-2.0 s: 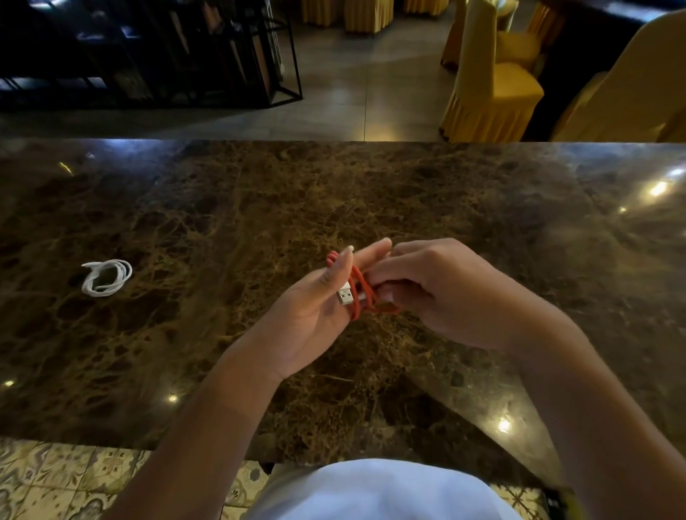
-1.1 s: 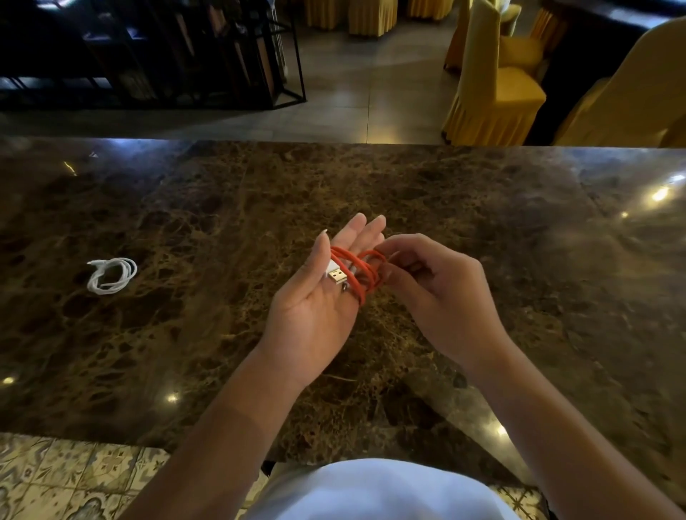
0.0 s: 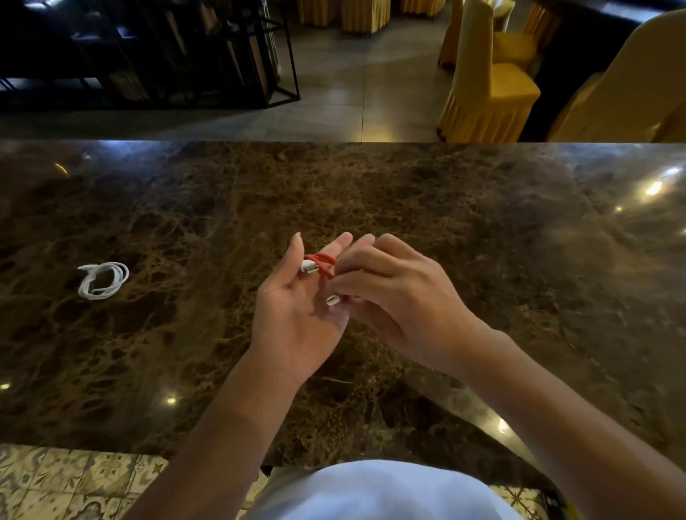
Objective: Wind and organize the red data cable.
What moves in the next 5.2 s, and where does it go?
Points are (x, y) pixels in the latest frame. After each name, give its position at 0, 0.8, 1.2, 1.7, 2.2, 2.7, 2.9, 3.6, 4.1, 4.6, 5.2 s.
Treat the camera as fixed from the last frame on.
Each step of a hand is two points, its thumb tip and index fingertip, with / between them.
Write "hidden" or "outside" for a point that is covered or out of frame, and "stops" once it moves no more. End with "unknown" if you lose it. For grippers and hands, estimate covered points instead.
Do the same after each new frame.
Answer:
red data cable: (322, 268) (347, 300) (348, 301) (336, 289) (343, 292) (357, 310) (341, 293) (325, 298) (323, 305) (342, 358) (347, 359)
left hand: (303, 241)/(351, 245) (357, 271)/(349, 250) (360, 276)/(356, 250) (326, 260)/(346, 241) (350, 269)/(354, 248) (369, 287)/(401, 285) (366, 289)/(385, 266) (328, 278)/(340, 252) (327, 285)/(369, 274) (351, 308)/(402, 322) (361, 305)/(411, 349)
right hand: (338, 300)/(331, 288) (364, 274)/(364, 288) (362, 279)/(354, 268) (344, 298)/(342, 267) (343, 300)/(350, 279) (358, 338)/(349, 326) (353, 326)/(345, 309) (332, 310)/(328, 293) (381, 297)/(373, 282) (320, 294)/(320, 319) (324, 304)/(340, 333)

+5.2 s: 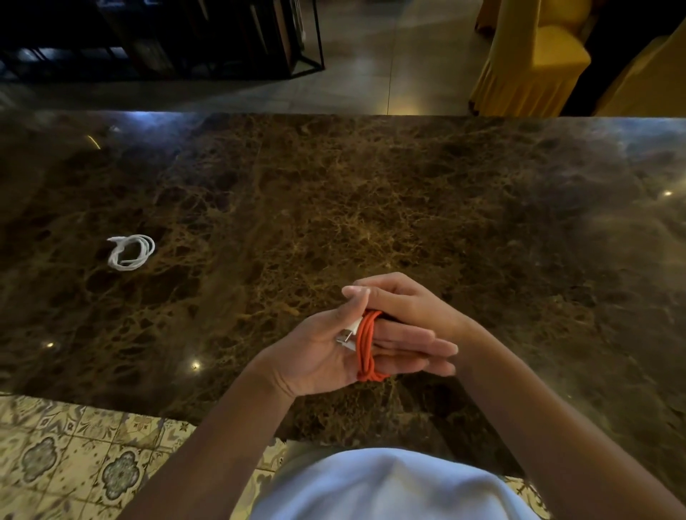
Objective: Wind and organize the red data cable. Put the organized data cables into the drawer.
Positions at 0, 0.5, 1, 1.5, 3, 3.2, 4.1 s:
red data cable: (368, 345) (376, 333) (408, 344) (467, 348) (193, 271) (180, 264) (176, 265)
left hand: (385, 291)/(435, 339) (389, 277)/(434, 305) (433, 293)/(467, 347) (488, 300)/(509, 354) (172, 263)/(169, 248) (154, 253)/(152, 243) (131, 267)/(116, 251)
right hand: (345, 287)/(362, 318) (375, 280)/(370, 302) (409, 292)/(425, 323) (474, 297)/(469, 342) (188, 256)/(199, 253) (174, 245)/(181, 243) (180, 245)/(191, 223)

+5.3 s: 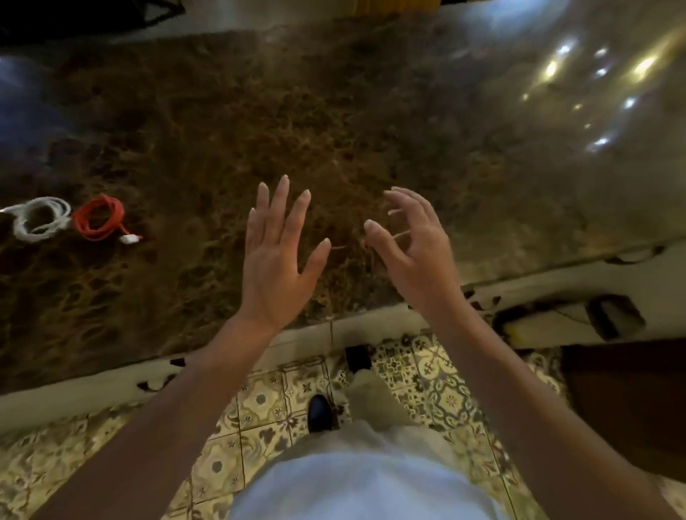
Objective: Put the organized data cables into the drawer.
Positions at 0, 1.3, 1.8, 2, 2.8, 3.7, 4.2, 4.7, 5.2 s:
red data cable: (100, 218) (100, 218) (100, 218) (100, 218) (100, 218) (103, 217) (120, 225) (222, 232) (429, 299)
white data cable: (41, 218) (41, 218) (41, 218) (41, 218) (41, 218) (38, 217) (49, 213) (131, 217) (327, 270)
white drawer with black handle: (370, 325) (442, 300) (458, 364) (461, 372) (454, 371) stops
left hand: (323, 238)/(299, 192) (424, 267)/(399, 227) (423, 266)/(401, 226) (424, 268)/(402, 228) (127, 284)/(112, 254) (44, 234)/(26, 207) (57, 229)/(44, 218) (138, 241)/(129, 227) (328, 301)/(321, 282)
right hand: (370, 220)/(384, 190) (454, 314)/(445, 319) (483, 394)/(472, 401) (488, 403)/(476, 409) (250, 280)/(267, 246) (116, 245)/(99, 202) (127, 235)/(131, 223) (238, 250)/(241, 235) (450, 321)/(446, 303)

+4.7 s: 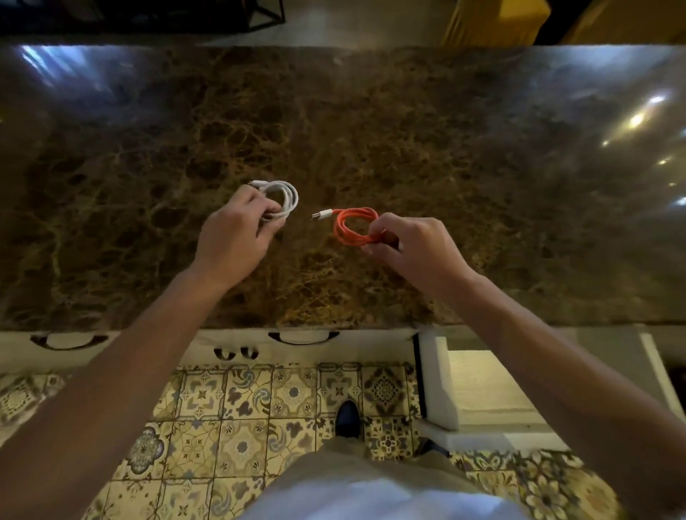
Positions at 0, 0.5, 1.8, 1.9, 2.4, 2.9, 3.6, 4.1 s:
red data cable: (356, 226) (546, 327) (551, 337) (554, 338) (567, 345) outside outside hidden
white data cable: (277, 199) (462, 281) (510, 339) (503, 340) (528, 343) (607, 376) (607, 376) hidden
white drawer with black handle: (541, 413) (541, 413) (541, 413) (541, 413) (541, 413) (541, 413) (531, 376) (514, 343)
left hand: (280, 222)/(273, 208) (453, 309)/(446, 290) (493, 347)/(487, 337) (482, 351)/(477, 336) (508, 355)/(496, 345) (541, 410)/(525, 388) (525, 404)/(496, 345) (533, 319)/(500, 281)
right hand: (368, 246)/(371, 232) (561, 355)/(561, 336) (553, 359)/(550, 347) (551, 352)/(543, 339) (558, 359)/(549, 342) (664, 423)/(646, 409) (595, 475)/(600, 411) (560, 374)/(545, 381)

